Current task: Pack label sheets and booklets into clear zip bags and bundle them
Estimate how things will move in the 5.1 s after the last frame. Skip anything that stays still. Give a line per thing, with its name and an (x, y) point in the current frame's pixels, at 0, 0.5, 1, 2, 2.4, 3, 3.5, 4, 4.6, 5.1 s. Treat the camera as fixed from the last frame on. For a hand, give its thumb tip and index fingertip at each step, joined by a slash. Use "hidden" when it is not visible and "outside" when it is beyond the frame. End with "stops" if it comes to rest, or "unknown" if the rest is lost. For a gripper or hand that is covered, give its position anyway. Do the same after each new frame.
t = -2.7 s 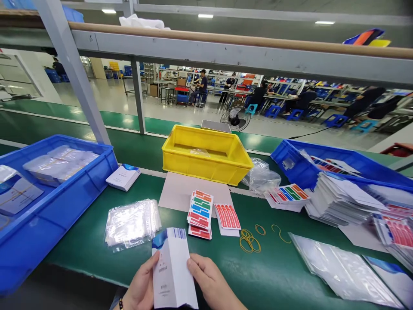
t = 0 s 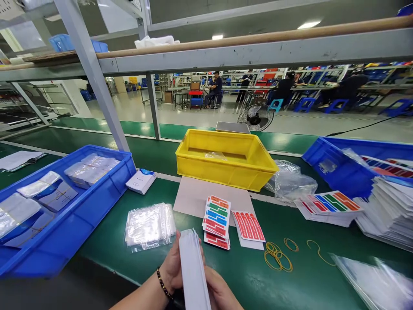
thick stack of blue-and-white booklets: (193, 271) (187, 266) (199, 270) (202, 279) (202, 276) (202, 277) (201, 269) (197, 262) (199, 274) (200, 274)
stack of multicolored label sheets: (217, 220) (217, 220) (217, 220) (215, 218) (216, 216) (222, 212) stops

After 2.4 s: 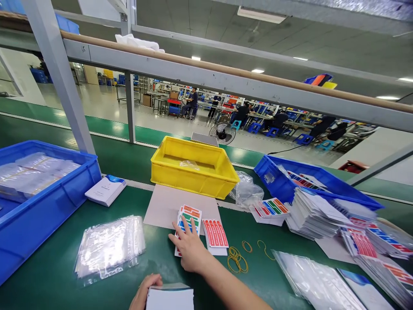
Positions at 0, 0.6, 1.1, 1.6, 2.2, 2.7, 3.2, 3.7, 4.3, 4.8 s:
thick stack of blue-and-white booklets: (170, 298) (170, 300) (170, 291) (166, 284) (168, 298) (169, 298) (169, 299) (170, 302) (171, 303) (167, 304)
left hand: (156, 309)/(158, 278) outside/(158, 280) outside/(157, 270) (164, 283)/(163, 267) (157, 276)/(165, 273) (155, 273)/(167, 278) (153, 273)/(167, 275) (153, 274)/(168, 278) (152, 276)/(165, 279) (150, 278)/(163, 282)
right hand: (181, 261)/(170, 237) (186, 253)/(179, 232) (191, 306)/(189, 258) (174, 304)/(179, 269) (184, 287)/outside (185, 287)/outside (186, 288)/outside (189, 283)/outside (190, 283)/(186, 293) (195, 283)/(190, 287)

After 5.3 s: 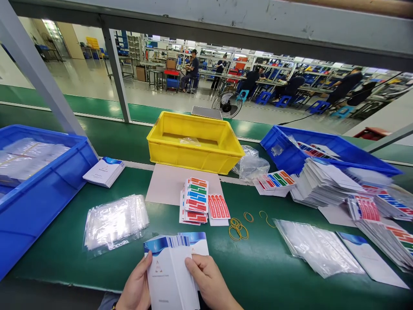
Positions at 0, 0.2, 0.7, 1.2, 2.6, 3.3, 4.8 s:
left hand: (155, 250)/(166, 245) (155, 250)/(165, 247) (154, 251)/(161, 251) (151, 252)/(159, 248) (153, 250)/(161, 247) (148, 250)/(153, 249) (154, 250)/(155, 251)
right hand: (185, 256)/(198, 274) (186, 256)/(197, 275) (185, 253)/(186, 268) (202, 249)/(197, 247) (187, 254)/(186, 279) (204, 244)/(202, 234) (183, 253)/(184, 276)

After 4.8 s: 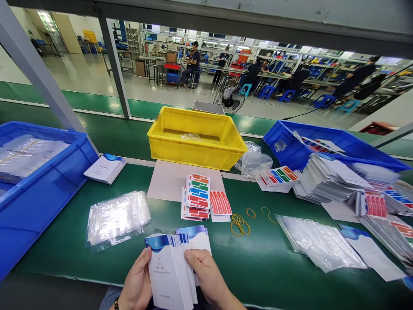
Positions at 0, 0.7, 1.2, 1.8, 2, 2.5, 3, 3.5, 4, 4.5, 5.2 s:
right hand: (185, 249)/(187, 271) (206, 238)/(202, 227) (181, 253)/(192, 271) (184, 251)/(187, 275) (185, 249)/(185, 274) (201, 242)/(196, 232) (182, 252)/(181, 273) (180, 250)/(192, 269) (182, 248)/(182, 264) (189, 247)/(185, 257) (182, 253)/(176, 270)

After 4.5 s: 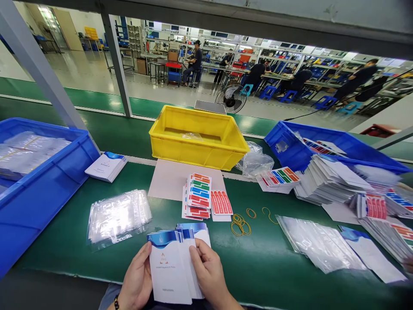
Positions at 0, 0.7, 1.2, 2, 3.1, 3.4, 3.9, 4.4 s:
right hand: (191, 246)/(186, 256) (184, 252)/(177, 269) (183, 250)/(188, 273) (190, 245)/(183, 240) (184, 252)/(192, 271) (190, 247)/(190, 266) (196, 246)/(191, 249) (180, 256)/(193, 273)

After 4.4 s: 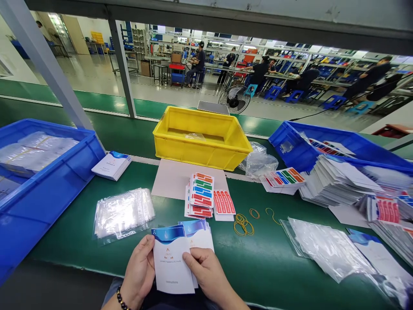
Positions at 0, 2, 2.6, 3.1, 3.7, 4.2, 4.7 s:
thick stack of blue-and-white booklets: (178, 257) hidden hidden (213, 243) stops
thin stack of blue-and-white booklets: (112, 164) (112, 164) (110, 165) (167, 215) (177, 247) (175, 252) (177, 253)
left hand: (158, 236)/(156, 241) (112, 168)/(109, 160) (112, 178)/(97, 160) (163, 238)/(154, 201) (163, 238)/(165, 239) (163, 238)/(163, 240) (162, 241)/(165, 241)

